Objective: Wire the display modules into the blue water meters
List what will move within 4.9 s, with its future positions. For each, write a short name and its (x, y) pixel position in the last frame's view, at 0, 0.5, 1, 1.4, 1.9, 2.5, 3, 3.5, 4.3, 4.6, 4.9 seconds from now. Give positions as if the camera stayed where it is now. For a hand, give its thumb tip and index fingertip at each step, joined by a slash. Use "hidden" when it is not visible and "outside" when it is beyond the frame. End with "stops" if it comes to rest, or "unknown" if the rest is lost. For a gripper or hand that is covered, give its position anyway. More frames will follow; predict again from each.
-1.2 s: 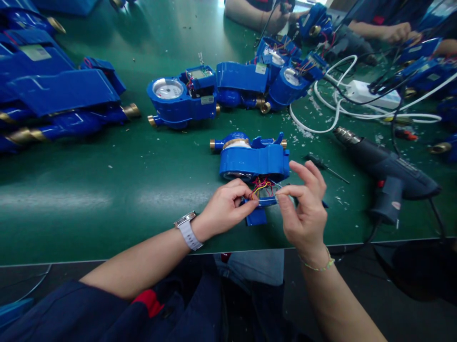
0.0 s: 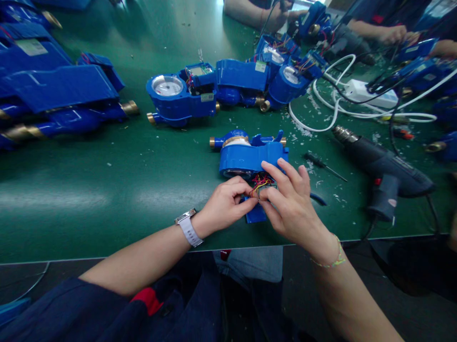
blue-handled cutting pliers: (314, 198) (314, 198) (314, 198) (306, 202) (337, 217) (293, 227) (280, 217) (278, 213) (271, 210) (267, 209) (264, 213)
left hand: (257, 199)/(256, 201) (257, 200)/(258, 202) (252, 187)/(253, 193) (249, 185)/(247, 189) (260, 200)/(256, 197) (254, 199)/(254, 189) (254, 207)/(251, 203) (255, 208)/(252, 202) (254, 208)/(255, 201) stops
right hand: (264, 198)/(262, 201) (284, 192)/(284, 196) (288, 201)/(304, 182) (298, 208)/(304, 193) (324, 224)/(328, 210) (277, 227)/(277, 211) (279, 223)/(275, 211) (283, 225)/(280, 208) (277, 225)/(274, 206) (278, 223)/(272, 206) (275, 223)/(272, 209)

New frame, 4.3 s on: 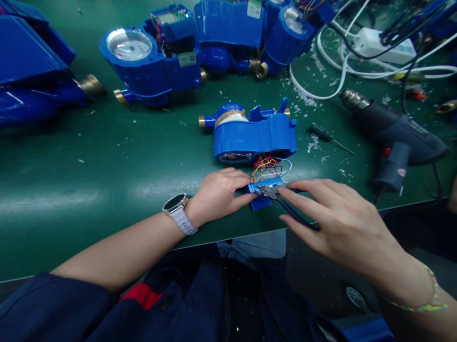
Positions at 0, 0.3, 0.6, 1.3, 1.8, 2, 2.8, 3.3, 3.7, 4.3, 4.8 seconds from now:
blue-handled cutting pliers: (286, 202) (283, 203) (281, 206) (289, 207) (279, 204) (283, 208) (296, 211) (290, 205) (284, 203) (293, 203) (284, 202)
right hand: (285, 210)/(280, 191) (285, 209)/(278, 191) (283, 210)/(277, 194) (288, 213)/(280, 190) (287, 214)/(278, 194) (286, 213)/(278, 194) (300, 221)/(290, 198) (293, 213)/(287, 191) stops

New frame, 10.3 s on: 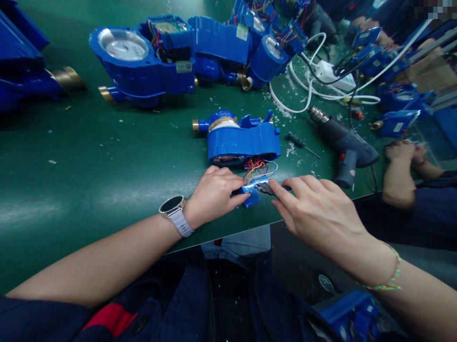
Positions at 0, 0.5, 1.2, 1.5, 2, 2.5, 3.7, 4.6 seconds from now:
blue-handled cutting pliers: (271, 191) (270, 192) (286, 201) (279, 200) (285, 191) (280, 195) (279, 203) (261, 193)
right hand: (276, 198)/(273, 184) (281, 200)/(273, 185) (285, 201)/(273, 201) (279, 205)/(277, 192) (283, 195)/(280, 183) (278, 197)/(275, 184) (277, 211)/(272, 194) (275, 201)/(266, 190)

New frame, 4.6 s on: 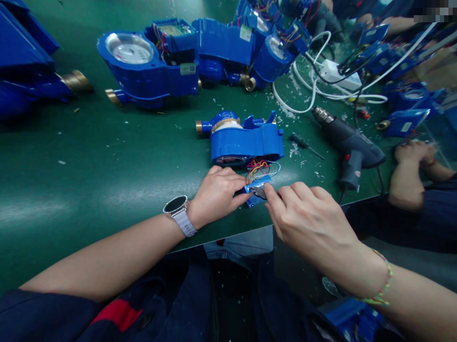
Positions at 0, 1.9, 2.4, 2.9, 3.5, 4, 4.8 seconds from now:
blue-handled cutting pliers: (263, 194) hidden hidden (298, 180) (293, 178) (291, 179) (310, 182)

